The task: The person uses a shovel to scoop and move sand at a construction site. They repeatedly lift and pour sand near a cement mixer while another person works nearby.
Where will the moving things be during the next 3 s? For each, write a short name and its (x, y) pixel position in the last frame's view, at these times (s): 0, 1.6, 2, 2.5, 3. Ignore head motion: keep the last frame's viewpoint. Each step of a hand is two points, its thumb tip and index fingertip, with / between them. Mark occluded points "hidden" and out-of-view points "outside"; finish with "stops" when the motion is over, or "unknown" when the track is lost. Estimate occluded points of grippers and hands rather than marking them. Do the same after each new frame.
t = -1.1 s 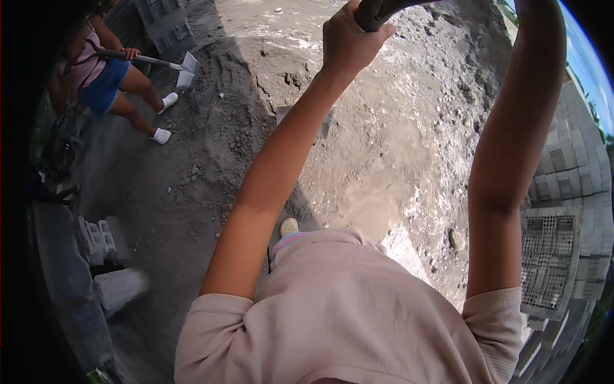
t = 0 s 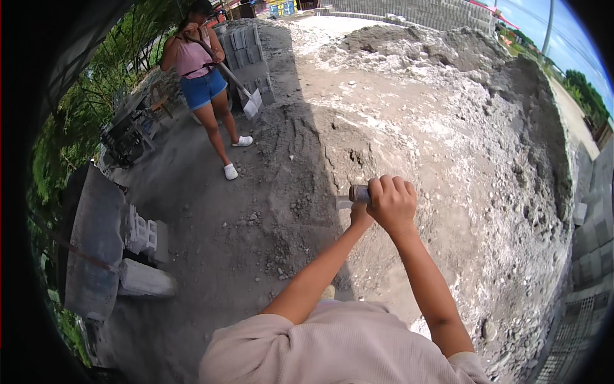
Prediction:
shovel with dark handle and metal blade: (358, 196) (396, 194) (368, 183) (428, 222) (436, 159)
left hand: (383, 199)/(377, 192) (419, 207)/(414, 190) (394, 189)/(390, 184) (444, 225)/(442, 220) (485, 165)/(483, 154)
right hand: (380, 193)/(379, 190) (438, 182)/(439, 161) (393, 171)/(392, 161) (481, 240)/(498, 232) (523, 144)/(541, 139)

